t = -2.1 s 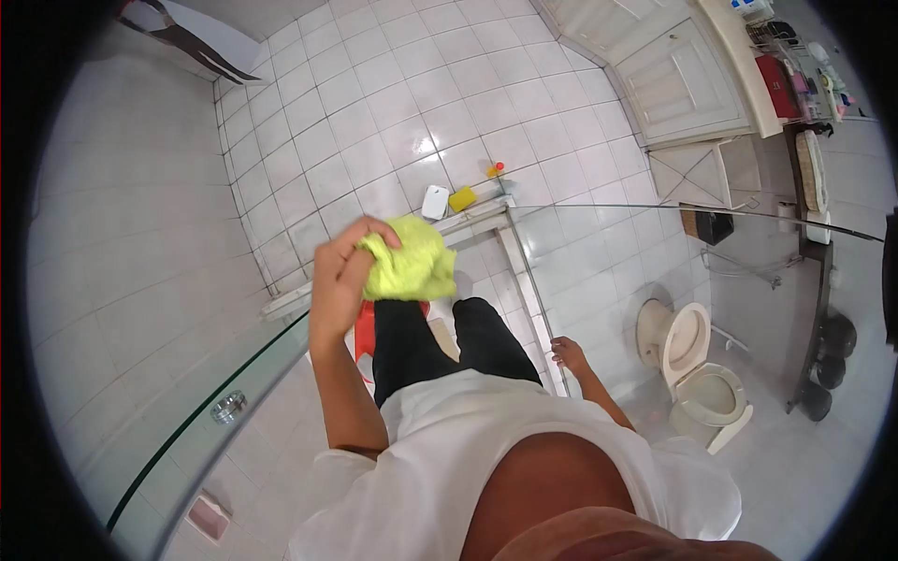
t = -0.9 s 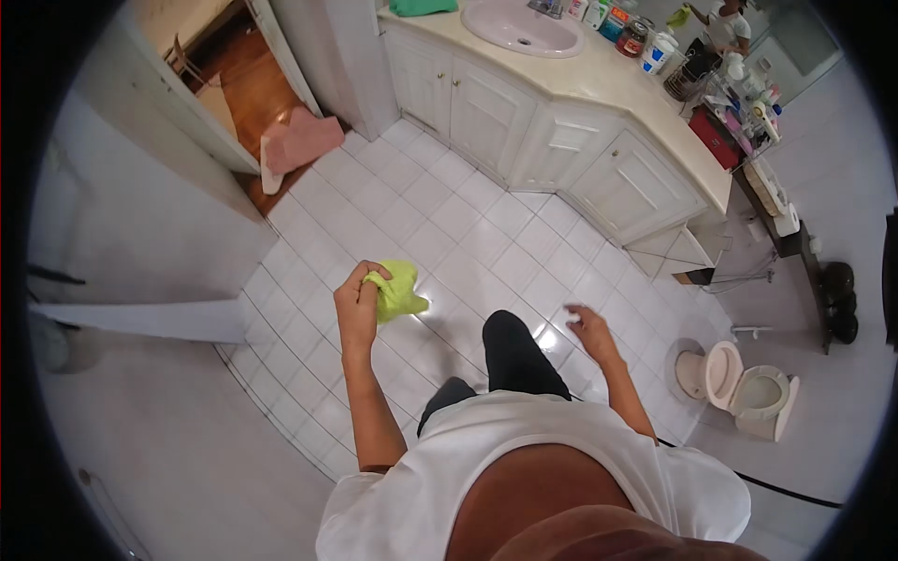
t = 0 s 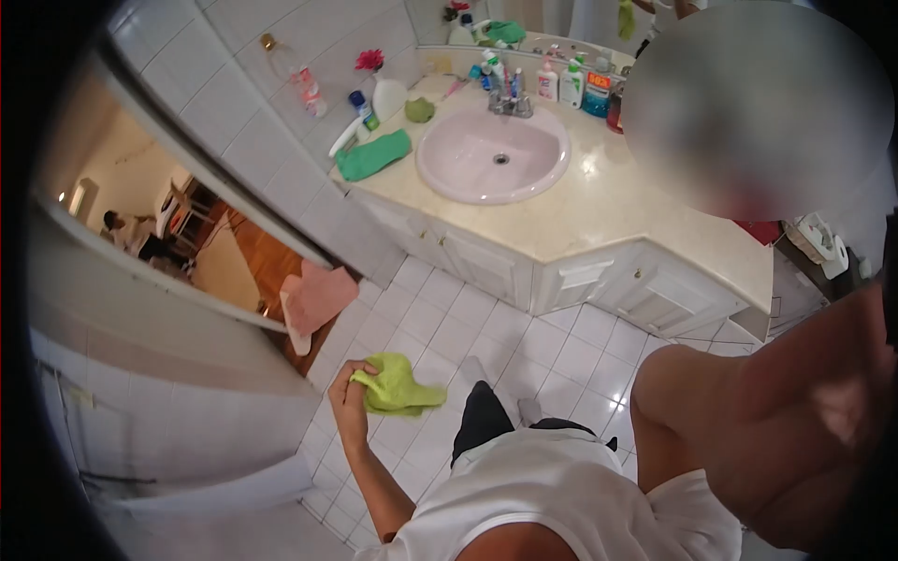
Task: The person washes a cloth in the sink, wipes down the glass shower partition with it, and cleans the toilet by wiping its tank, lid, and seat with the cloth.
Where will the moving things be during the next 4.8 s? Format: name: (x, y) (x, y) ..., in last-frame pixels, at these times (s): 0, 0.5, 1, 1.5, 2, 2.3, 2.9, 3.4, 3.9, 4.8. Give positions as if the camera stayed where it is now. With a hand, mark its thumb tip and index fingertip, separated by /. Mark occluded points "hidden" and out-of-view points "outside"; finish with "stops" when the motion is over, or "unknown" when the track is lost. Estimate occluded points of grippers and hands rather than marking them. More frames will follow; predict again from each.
lime green cloth: (397, 386) (342, 250) (356, 94) (475, 108) (478, 150) (483, 151) (483, 152) (483, 153) (500, 153) (494, 138)
left hand: (360, 381)/(372, 374) (312, 240)/(324, 232) (347, 93)/(350, 73) (468, 109)/(471, 97) (495, 149)/(495, 141) (490, 130)/(492, 132) (499, 125)/(505, 127) (479, 159)/(472, 146) (501, 145)/(504, 135) (478, 124)/(490, 132)

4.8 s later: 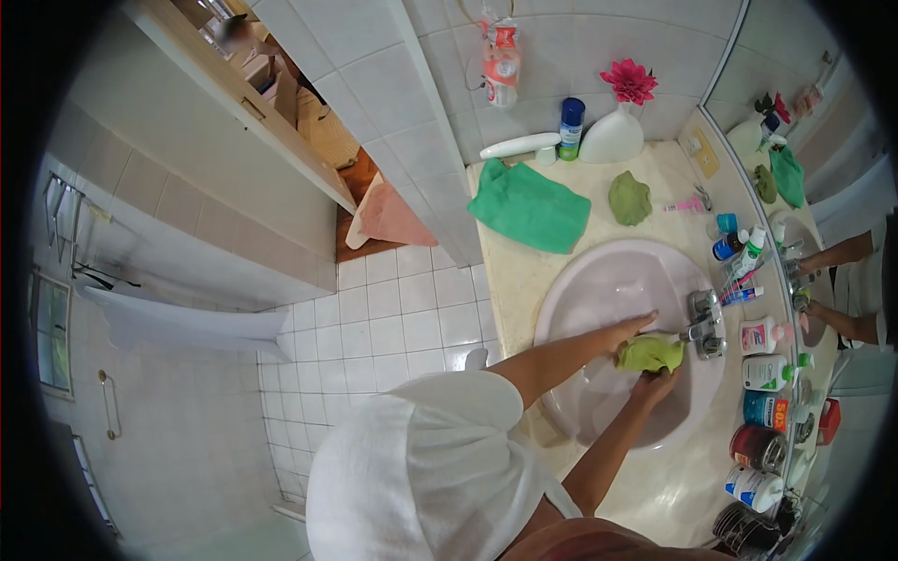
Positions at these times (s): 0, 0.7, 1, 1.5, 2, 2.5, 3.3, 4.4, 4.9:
lime green cloth: (650, 353) (651, 357) (662, 347) (650, 358) (635, 341) (631, 330) (631, 326) (660, 356) (643, 351)
left hand: (657, 315)/(658, 329) (672, 363)/(671, 345) (672, 334)/(662, 336) (657, 347)/(656, 346) (616, 307)/(623, 306) (645, 339)/(654, 336) (680, 348)/(678, 344) (670, 346)/(672, 336) (654, 327)/(651, 333)
right hand: (669, 363)/(675, 350) (676, 358)/(663, 340) (675, 345)/(669, 335) (676, 346)/(679, 341) (673, 348)/(675, 346) (673, 334)/(666, 330) (647, 352)/(656, 340) (678, 368)/(667, 347) (664, 339)/(663, 336)

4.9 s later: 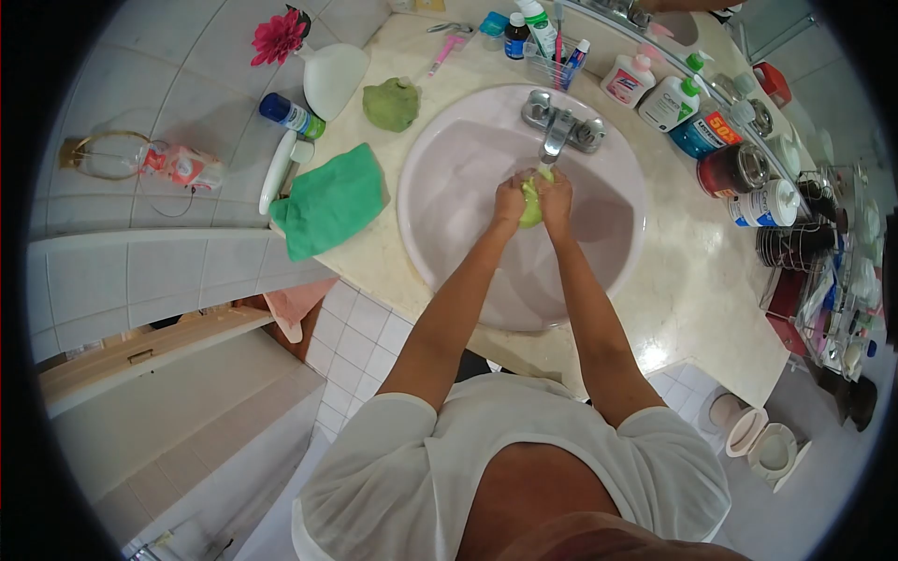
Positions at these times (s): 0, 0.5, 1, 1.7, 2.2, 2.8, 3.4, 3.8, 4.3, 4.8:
lime green cloth: (530, 201) (538, 203) (515, 195) (499, 185) (499, 185) (516, 195) (509, 201) (504, 199) (534, 207) (520, 205)
left hand: (519, 171)/(526, 176) (484, 190)/(482, 183) (448, 147)/(443, 136) (512, 184)/(534, 190) (566, 174)/(570, 183) (529, 174)/(531, 160) (489, 196)/(474, 185) (491, 169)/(521, 174) (495, 173)/(488, 169) (545, 179)/(548, 175)
right hand: (535, 174)/(534, 172) (590, 195)/(586, 202) (593, 187)/(588, 187) (547, 162)/(539, 161) (549, 217)/(541, 211) (556, 209)/(581, 191) (537, 199)/(550, 190) (471, 225)/(483, 223) (579, 201)/(581, 193) (534, 263)/(531, 240)

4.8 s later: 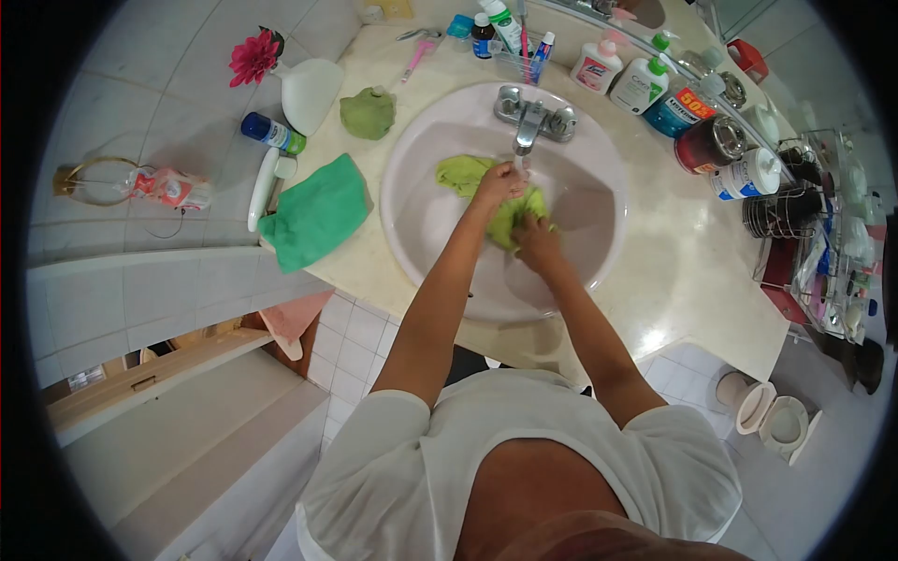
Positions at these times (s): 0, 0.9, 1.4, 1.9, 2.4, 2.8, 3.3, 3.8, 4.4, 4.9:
lime green cloth: (501, 201) (498, 189) (544, 206) (510, 197) (508, 195) (511, 203) (525, 186) (510, 182) (508, 189) (519, 210)
left hand: (522, 171)/(526, 168) (494, 219)/(496, 198) (492, 179)/(495, 166) (502, 214)/(486, 191) (492, 215)/(479, 188) (490, 221)/(481, 202) (492, 171)/(512, 175) (503, 152)/(496, 147) (499, 160)/(504, 168) (526, 192)/(525, 180)
right hand: (520, 255)/(515, 234) (531, 191)/(527, 189) (598, 173)/(587, 168) (517, 240)/(515, 211) (513, 240)/(513, 204) (522, 223)/(526, 199) (545, 182)/(542, 171) (534, 197)/(524, 189) (519, 164)/(522, 156) (536, 187)/(517, 194)

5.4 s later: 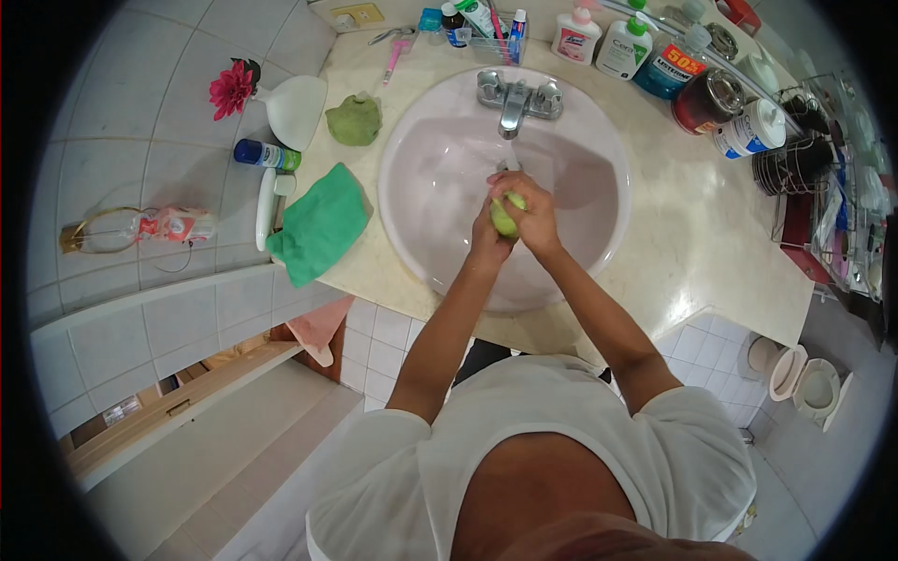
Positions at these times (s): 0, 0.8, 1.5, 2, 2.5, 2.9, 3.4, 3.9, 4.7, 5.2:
lime green cloth: (507, 213) (493, 247) (481, 275) (418, 334) (445, 430) (476, 489) (441, 471) (426, 466) (435, 560) outside
left hand: (490, 193)/(504, 187) (527, 278)/(529, 285) (509, 233)/(503, 234) (372, 327)/(387, 318) (412, 445)/(426, 435) (459, 498)/(466, 488) (425, 485)/(432, 473) (417, 479)/(416, 469) outside outside
right hand: (503, 199)/(500, 197) (472, 306)/(476, 303) (465, 315)/(456, 309) (556, 94)/(535, 73) (456, 190)/(457, 172) (413, 280)/(405, 266) (403, 240)/(391, 228) (359, 192)/(339, 175) outside/(413, 554) outside

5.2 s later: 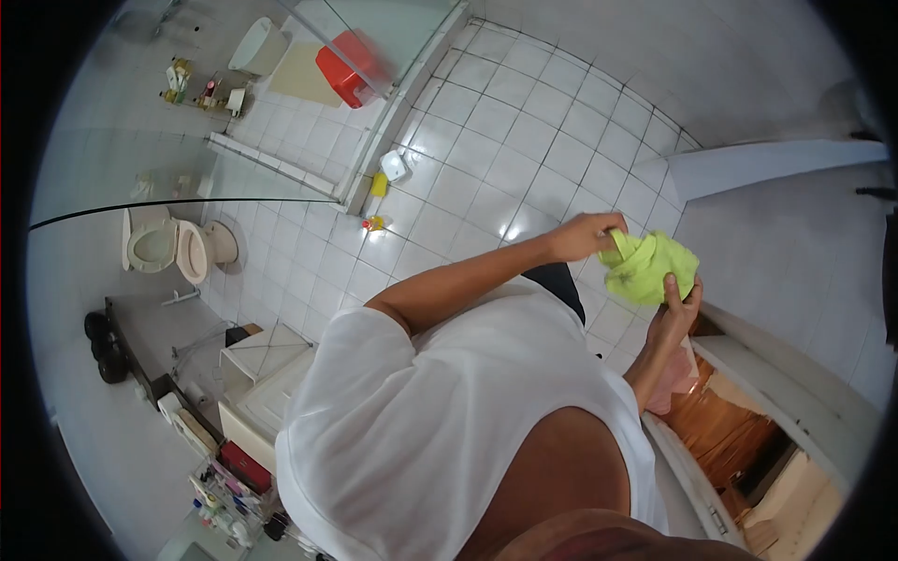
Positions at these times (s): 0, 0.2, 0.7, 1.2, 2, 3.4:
lime green cloth: (650, 266) (670, 190) (575, 74) (419, 5) (345, 4) outside
left hand: (614, 240)/(621, 235) (617, 141)/(627, 135) (498, 48)/(489, 43) outside/(400, 0) (303, 10)/(313, 18) (401, 104)/(397, 118)
right hand: (673, 276)/(689, 269) (706, 226)/(716, 218) (629, 126)/(633, 109) (490, 40)/(483, 24) outside/(404, 3) outside

